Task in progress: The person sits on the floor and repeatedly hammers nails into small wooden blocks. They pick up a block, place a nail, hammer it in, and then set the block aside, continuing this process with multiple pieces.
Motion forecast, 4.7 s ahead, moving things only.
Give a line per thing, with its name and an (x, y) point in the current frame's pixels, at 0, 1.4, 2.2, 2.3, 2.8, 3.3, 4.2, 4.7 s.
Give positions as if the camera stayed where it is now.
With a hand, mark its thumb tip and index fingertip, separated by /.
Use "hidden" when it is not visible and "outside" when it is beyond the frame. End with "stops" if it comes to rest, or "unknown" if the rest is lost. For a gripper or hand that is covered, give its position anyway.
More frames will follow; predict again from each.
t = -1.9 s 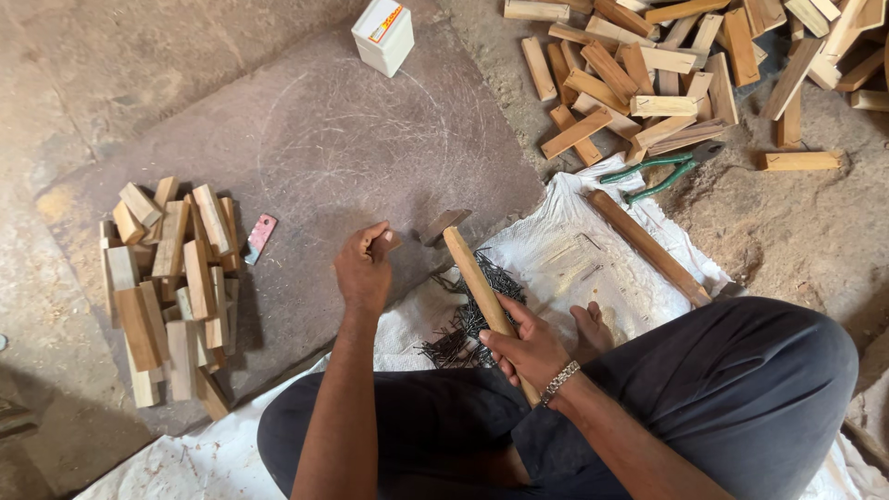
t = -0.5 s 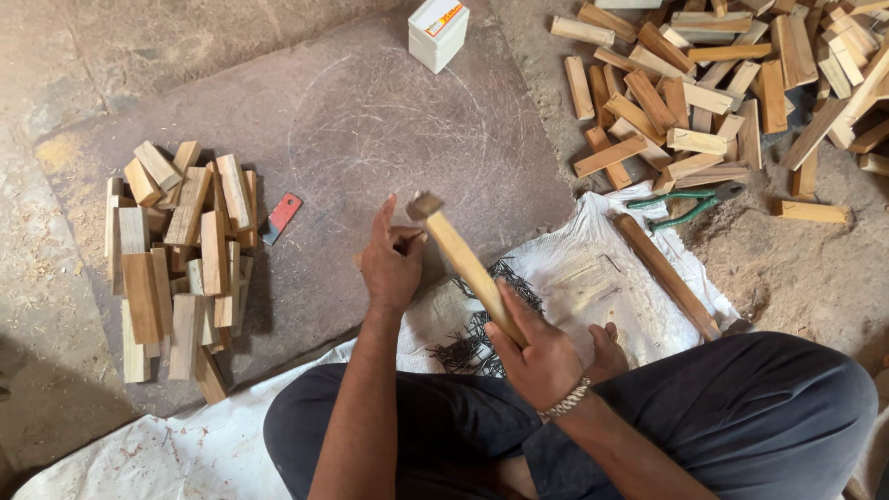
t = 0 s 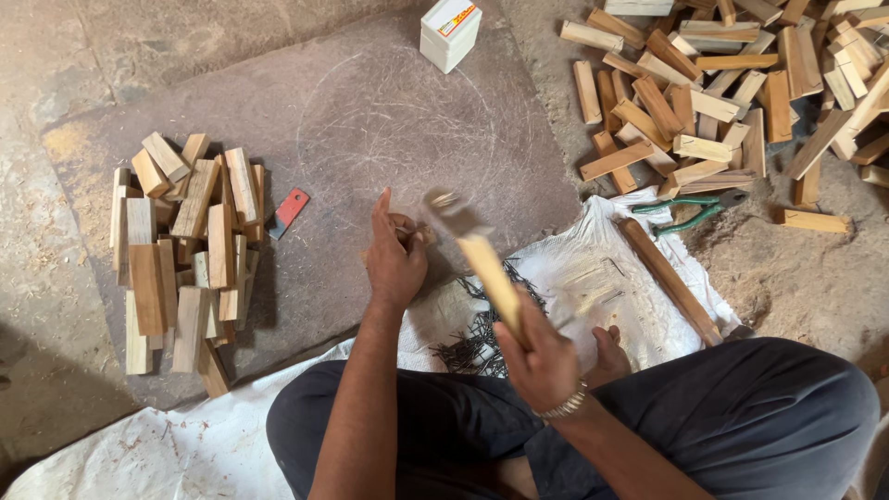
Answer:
wooden-handled hammer: (485, 268) (501, 278) (501, 277) (501, 281) (495, 281) (493, 287) (487, 265) (484, 249)
left hand: (416, 238)/(383, 189) (422, 248)/(409, 226) (488, 329)/(484, 327) (488, 324)/(483, 323) (429, 280)/(424, 273) (413, 225)/(412, 219) (429, 234)/(416, 206) (433, 235)/(405, 198)
right hand: (494, 319)/(515, 271) (503, 332)/(525, 290) (509, 336)/(524, 296) (508, 338)/(522, 299) (498, 335)/(511, 298) (497, 340)/(508, 303) (504, 331)/(523, 283) (505, 322)/(526, 270)

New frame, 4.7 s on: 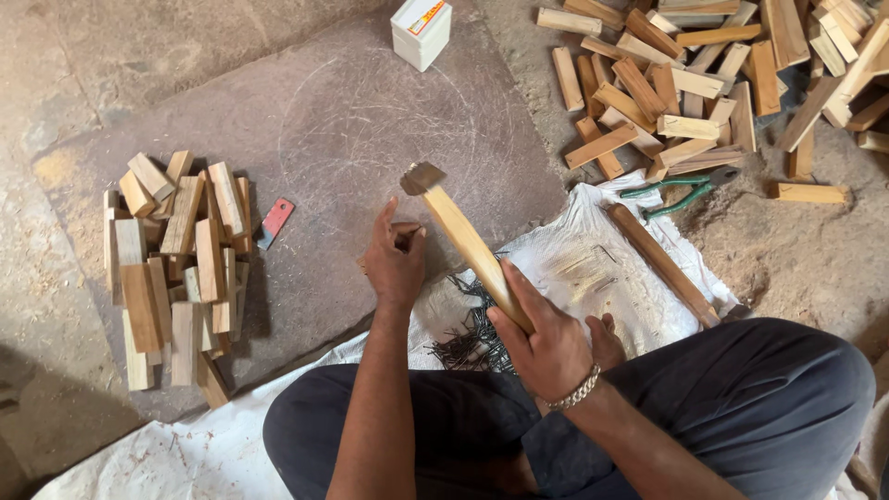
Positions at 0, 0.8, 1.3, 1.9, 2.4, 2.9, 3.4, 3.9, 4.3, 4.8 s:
wooden-handled hammer: (468, 246) (486, 264) (491, 297) (494, 292) (495, 291) (490, 293) (497, 279) (485, 273) (505, 282) (494, 285)
brown wooden block: (394, 244) (400, 239) (386, 241) (700, 111) (711, 130) stops
light tan wooden block: (210, 260) (210, 260) (210, 260) (210, 260) (209, 251) (324, 226) (403, 236) (383, 247) stops
left hand: (423, 234)/(392, 199) (405, 233)/(371, 198) (376, 262)/(372, 236) (466, 207)/(447, 182) (234, 279)/(211, 282) (310, 243)/(319, 242) (403, 267)/(397, 260) (482, 323)/(478, 320) (474, 313)/(474, 310) (427, 286)/(425, 275)
right hand: (494, 317)/(511, 263) (500, 315)/(513, 265) (495, 333)/(493, 315) (494, 328)/(489, 315) (495, 326)/(490, 309) (489, 329)/(487, 309) (497, 331)/(512, 295) (496, 328)/(509, 284) (508, 335)/(518, 296) (497, 334)/(504, 297)

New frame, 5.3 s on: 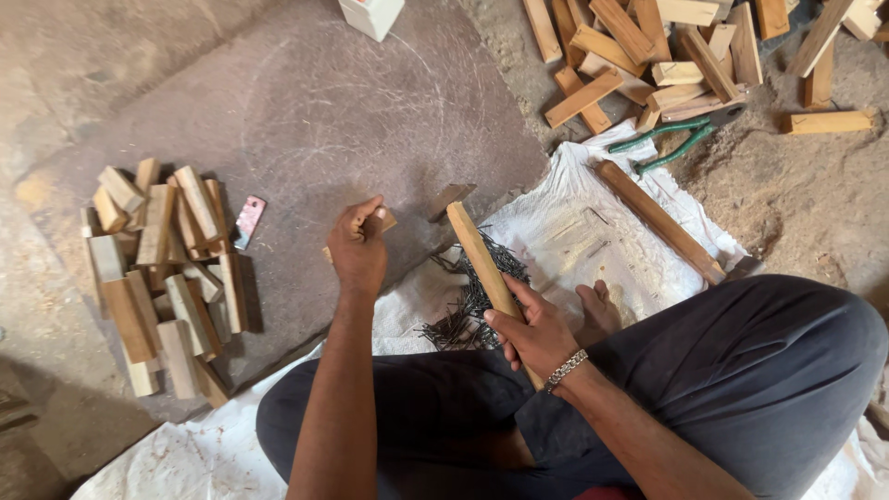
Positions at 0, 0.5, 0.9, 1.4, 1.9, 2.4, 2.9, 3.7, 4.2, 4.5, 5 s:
wooden-handled hammer: (483, 265) (486, 264) (483, 261) (441, 249) (440, 248) (447, 244) (488, 257) (481, 255) (467, 236) (495, 255) (486, 259)
light tan wooden block: (361, 235) (361, 236) (360, 237) (360, 237) (362, 236) (367, 233) (356, 224) (374, 216) (363, 228) stops
left hand: (379, 211)/(381, 200) (386, 213)/(387, 204) (392, 217)/(394, 203) (396, 220)/(368, 186) (397, 220)/(363, 183) (394, 224)/(350, 183) (356, 246)/(328, 222) (394, 234)/(369, 214) (472, 297)/(470, 294) (458, 280)/(461, 279) (373, 213)/(373, 208)
right hand: (487, 317)/(499, 277) (490, 320)/(501, 279) (493, 315)/(507, 270) (466, 302)/(474, 249) (465, 300)/(474, 248) (472, 296)/(484, 247) (498, 308)/(513, 264) (490, 307)/(508, 261) (483, 287)/(495, 239) (503, 308)/(513, 264) (495, 315)/(506, 273)

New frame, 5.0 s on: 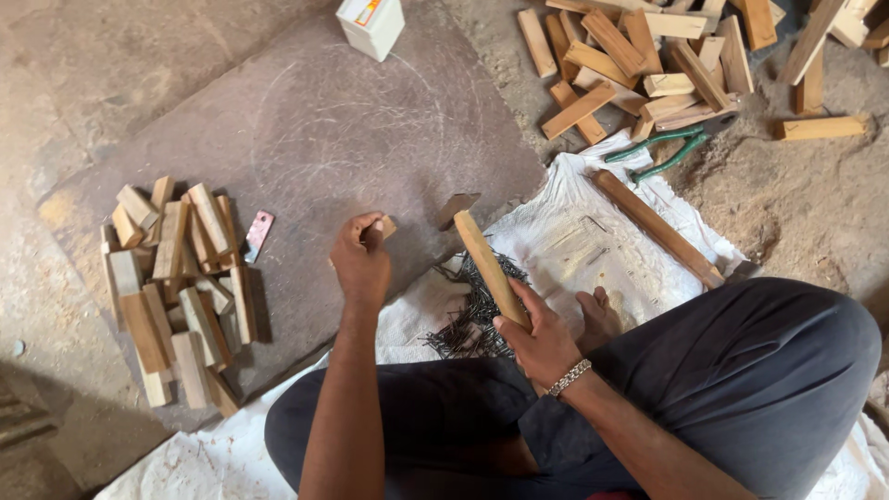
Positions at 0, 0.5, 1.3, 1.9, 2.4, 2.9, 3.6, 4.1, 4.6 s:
wooden-handled hammer: (488, 268) (488, 268) (436, 251) (442, 248) (486, 278) (481, 284) (484, 274) (486, 270) (451, 247)
light tan wooden block: (365, 240) (364, 244) (369, 245) (372, 241) (371, 235) (639, 48) (662, 50) stops
pale greyish wooden block: (244, 304) (244, 304) (244, 304) (244, 304) (244, 304) (244, 304) (261, 274) (376, 236) (361, 248)
left hand: (377, 225)/(378, 220) (383, 222)/(383, 219) (401, 223)/(353, 194) (388, 230)/(342, 197) (369, 247)/(363, 229) (514, 159)/(485, 122) (282, 285)/(274, 287) (377, 251)/(369, 235) (485, 316)/(481, 298)
right hand: (497, 322)/(508, 282) (499, 326)/(511, 284) (463, 302)/(457, 250) (471, 307)/(469, 258) (490, 326)/(498, 289) (484, 321)/(489, 283) (488, 316)/(497, 277) (493, 323)/(504, 279) (478, 298)/(479, 249)

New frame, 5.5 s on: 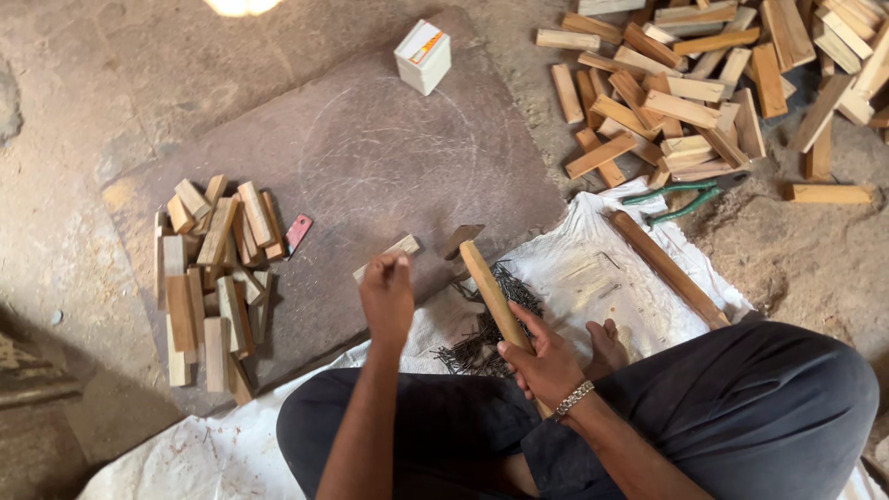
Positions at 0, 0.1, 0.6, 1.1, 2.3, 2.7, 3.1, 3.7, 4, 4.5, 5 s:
wooden-handled hammer: (492, 296) (491, 297) (489, 298) (489, 296) (471, 272) (484, 286) (505, 290) (501, 292) (496, 271) (506, 278) (504, 285)
pale greyish wooden block: (388, 258) (393, 254) (388, 260) (388, 261) (388, 259) (390, 258) (373, 253) (410, 245) (399, 253) stops
left hand: (404, 260)/(407, 258) (399, 246)/(398, 244) (405, 244)/(404, 238) (407, 246)/(406, 238) (412, 252)/(376, 213) (410, 252)/(382, 213) (391, 281)/(369, 266) (411, 258)/(401, 238) (480, 340)/(470, 327) (486, 333)/(481, 331) (443, 309)/(440, 312)
right hand: (501, 349)/(511, 305) (499, 349)/(509, 306) (497, 355)/(510, 311) (500, 356)/(512, 312) (485, 329)/(494, 290) (500, 347)/(507, 298) (509, 344)/(522, 297) (503, 344)/(516, 298) (504, 328)/(519, 281) (515, 333)/(529, 288) (509, 340)/(523, 297)

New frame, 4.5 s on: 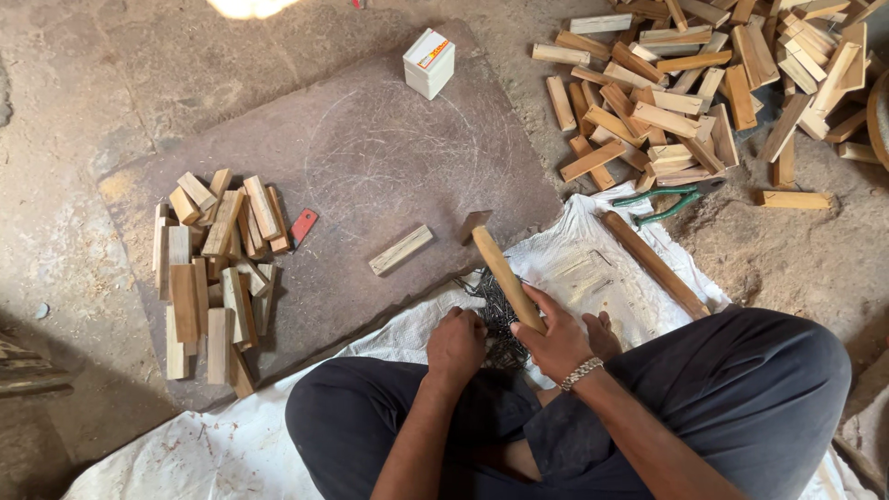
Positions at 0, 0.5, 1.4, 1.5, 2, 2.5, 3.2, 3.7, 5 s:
wooden-handled hammer: (504, 275) (503, 281) (499, 285) (500, 285) (504, 287) (505, 287) (475, 247) (477, 258) (490, 293)
pale greyish wooden block: (400, 250) (400, 250) (400, 250) (403, 247) (401, 249) (401, 250) (401, 254) (404, 252) (627, 83)
left hand: (482, 330)/(478, 328) (441, 306)/(438, 309) (413, 259)/(415, 254) (410, 244)/(410, 238) (415, 235)/(413, 230) (420, 239)/(422, 229) (429, 242)/(401, 206) (419, 250)/(393, 208) (323, 232)/(290, 227)
right hand: (514, 327)/(526, 284) (508, 333)/(520, 293) (503, 335)/(515, 298) (503, 336)/(515, 299) (507, 341)/(518, 303) (511, 341)/(522, 300) (501, 315)/(507, 276) (496, 320)/(502, 274) (486, 336)/(496, 307)

